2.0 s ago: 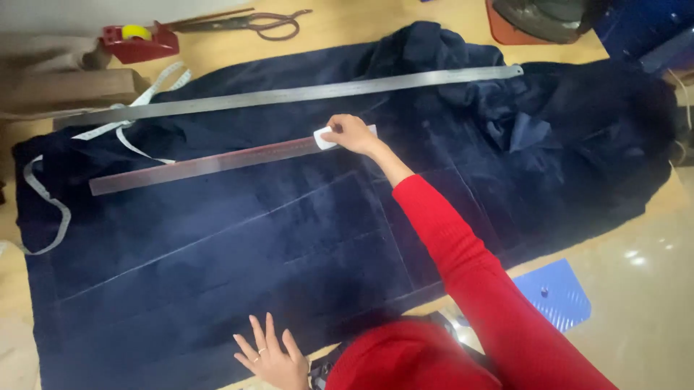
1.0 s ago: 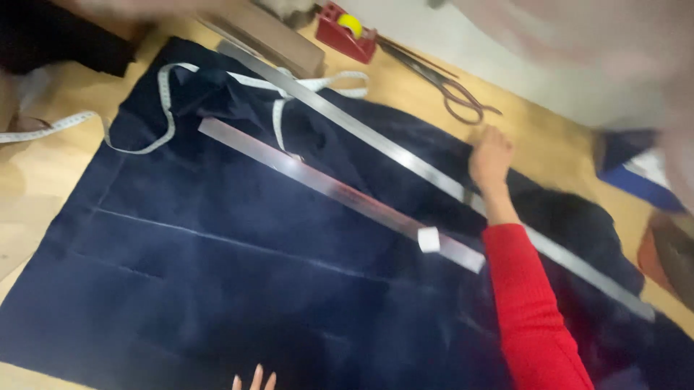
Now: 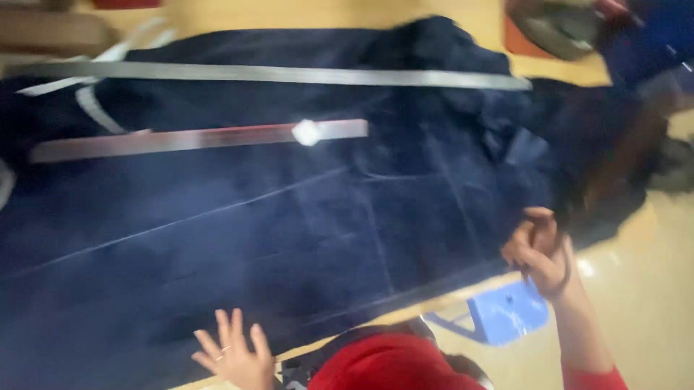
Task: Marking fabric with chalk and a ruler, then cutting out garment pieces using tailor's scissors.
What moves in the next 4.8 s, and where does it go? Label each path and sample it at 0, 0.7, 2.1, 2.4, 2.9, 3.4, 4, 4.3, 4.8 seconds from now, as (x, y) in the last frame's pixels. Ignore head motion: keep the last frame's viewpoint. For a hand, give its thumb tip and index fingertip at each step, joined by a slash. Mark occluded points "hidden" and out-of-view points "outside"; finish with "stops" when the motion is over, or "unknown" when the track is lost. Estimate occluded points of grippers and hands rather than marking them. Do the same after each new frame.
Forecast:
tailor's scissors: (569, 217) (568, 364) (534, 313) (536, 313) (526, 287) (510, 265) (499, 247) (494, 242) (491, 233)
left hand: (254, 324)/(238, 310) (478, 270)/(482, 236) (474, 279)/(475, 278) (476, 278)/(476, 280) stops
right hand: (540, 220)/(542, 208) (568, 376)/(535, 383) (531, 318)/(501, 318) (528, 317)/(504, 318) (518, 287)/(499, 300) (513, 265)/(491, 272) (494, 252)/(480, 264) (488, 247)/(479, 265) (487, 234)/(474, 253)

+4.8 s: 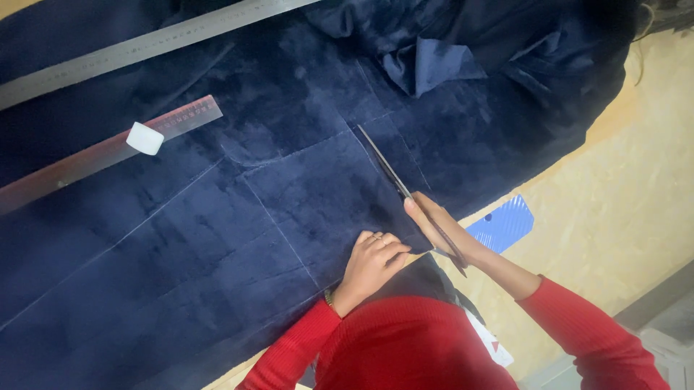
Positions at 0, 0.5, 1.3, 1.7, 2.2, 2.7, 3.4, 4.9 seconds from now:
tailor's scissors: (408, 196) (403, 192) (406, 192) (473, 213) (500, 205) (487, 202) (484, 202) (428, 243)
narrow navy fabric strip: hidden hidden hidden hidden hidden (432, 244) (428, 246) (419, 253)
left hand: (409, 252)/(406, 253) (410, 254)/(407, 254) (408, 255)/(407, 254) (408, 259)/(409, 250) (424, 261)/(446, 266) (424, 242)/(438, 251) (427, 242)/(440, 248) (439, 243)/(449, 261)
right hand: (407, 195)/(403, 216) (398, 193)/(396, 213) (407, 193)/(406, 215) (482, 218)/(466, 226) (515, 221)/(478, 211) (510, 218)/(466, 203) (491, 212)/(469, 212) (434, 251)/(429, 245)

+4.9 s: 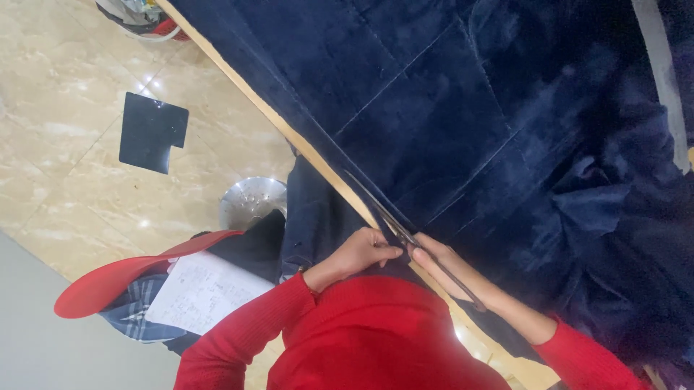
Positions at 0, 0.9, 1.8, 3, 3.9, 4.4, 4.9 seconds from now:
tailor's scissors: (410, 238) (390, 215) (382, 212) (356, 186) (322, 145) (310, 126) (300, 110)
narrow navy fabric strip: (388, 233) (373, 219) (331, 164) (324, 164) (312, 154) (309, 147) (315, 152)
left hand: (406, 251)/(390, 265) (401, 258)/(384, 266) (333, 175)/(331, 176) (327, 179)/(324, 191) (311, 177)/(305, 180) (314, 180)/(308, 181) (317, 190)/(314, 192)
right hand: (411, 246)/(400, 241) (391, 221)/(390, 237) (380, 223)/(380, 235) (351, 194)/(346, 206) (316, 152)/(314, 159) (303, 132)/(302, 145) (278, 105)/(304, 113)

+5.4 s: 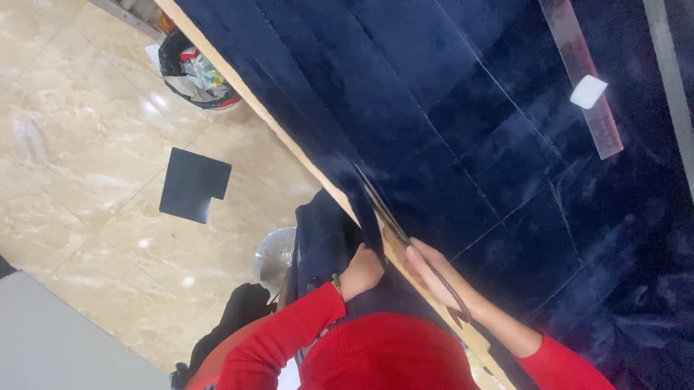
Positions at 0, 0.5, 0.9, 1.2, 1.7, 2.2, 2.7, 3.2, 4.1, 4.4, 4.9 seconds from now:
tailor's scissors: (407, 242) (388, 219) (382, 206) (377, 193) (376, 191) (354, 175) (356, 174) (337, 137) (317, 108) (292, 73) (279, 54)
narrow navy fabric strip: (370, 227) (364, 222) (359, 215) (359, 209) (336, 188) (327, 173) (326, 162) (316, 154) (302, 130) (296, 122) (294, 123)
left hand: (376, 266)/(375, 270) (376, 262)/(375, 266) (373, 267)/(373, 269) (371, 267)/(371, 271) (350, 199)/(343, 192) (316, 186)/(317, 162) (313, 173)/(318, 155) (314, 167)/(317, 160) (314, 165)/(316, 158) (315, 168)/(318, 157) (314, 172)/(318, 159)
right hand: (404, 248)/(399, 246) (379, 223)/(383, 212) (380, 213)/(382, 215) (378, 199)/(375, 221) (378, 191)/(374, 215) (348, 182)/(343, 194) (348, 180)/(348, 193) (329, 144)/(330, 161) (309, 112)/(321, 136) (286, 76)/(290, 104) (272, 58)/(277, 91)

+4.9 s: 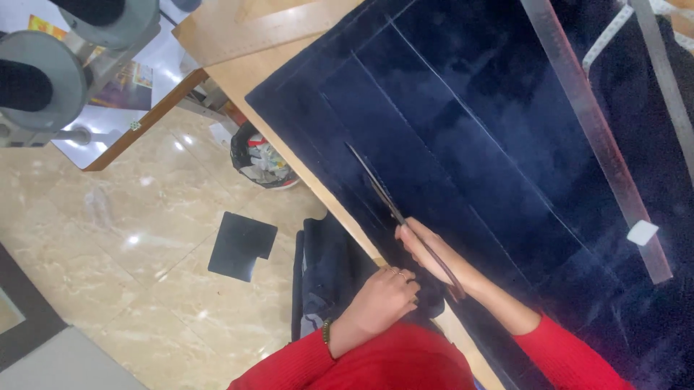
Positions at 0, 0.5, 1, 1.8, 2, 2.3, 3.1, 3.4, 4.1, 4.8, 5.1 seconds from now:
tailor's scissors: (401, 220) (394, 209) (380, 189) (370, 171) (370, 168) (369, 169) (355, 133) (355, 131) (489, 282) (500, 363) (485, 361)
narrow navy fabric strip: (395, 255) (390, 249) (385, 243) (377, 236) (376, 236) (375, 235) (342, 192) (343, 192) (367, 232) (190, 211) (184, 181)
left hand: (417, 302)/(419, 289) (417, 302)/(421, 287) (415, 304)/(420, 287) (415, 305)/(420, 288) (415, 305)/(420, 288) (416, 305)/(421, 289) (346, 168)/(295, 132) (346, 167)/(294, 132) (326, 238)/(320, 222) (174, 218)/(157, 220) (159, 182)/(136, 179)
right hand: (401, 229)/(396, 244) (393, 217)/(393, 237) (377, 194)/(384, 216) (365, 174)/(377, 196) (365, 172)/(377, 194) (365, 174)/(380, 196) (351, 140)/(362, 160) (351, 136)/(367, 157) (495, 291)/(466, 292) (509, 383)/(475, 360) (490, 378)/(463, 357)

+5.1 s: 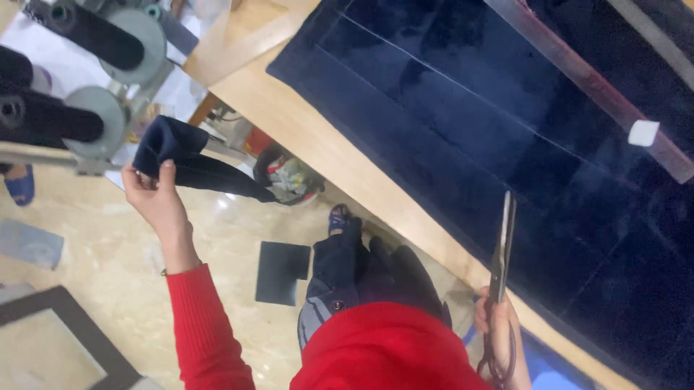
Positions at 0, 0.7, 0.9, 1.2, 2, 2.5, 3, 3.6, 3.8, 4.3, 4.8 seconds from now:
tailor's scissors: (498, 287) (509, 347) (544, 369) (559, 385) outside outside outside outside outside outside outside
left hand: (167, 162)/(149, 161) (448, 254)/(456, 215) (476, 274)/(495, 238) (506, 307)/(531, 273) (614, 329)/(639, 297) (657, 315)/(666, 281) (642, 306)/(673, 287) (651, 304)/(687, 289) stops
right hand: (503, 299)/(477, 292) (511, 357)/(487, 339) (550, 381)/(520, 355) outside/(534, 373) outside outside outside outside outside outside outside

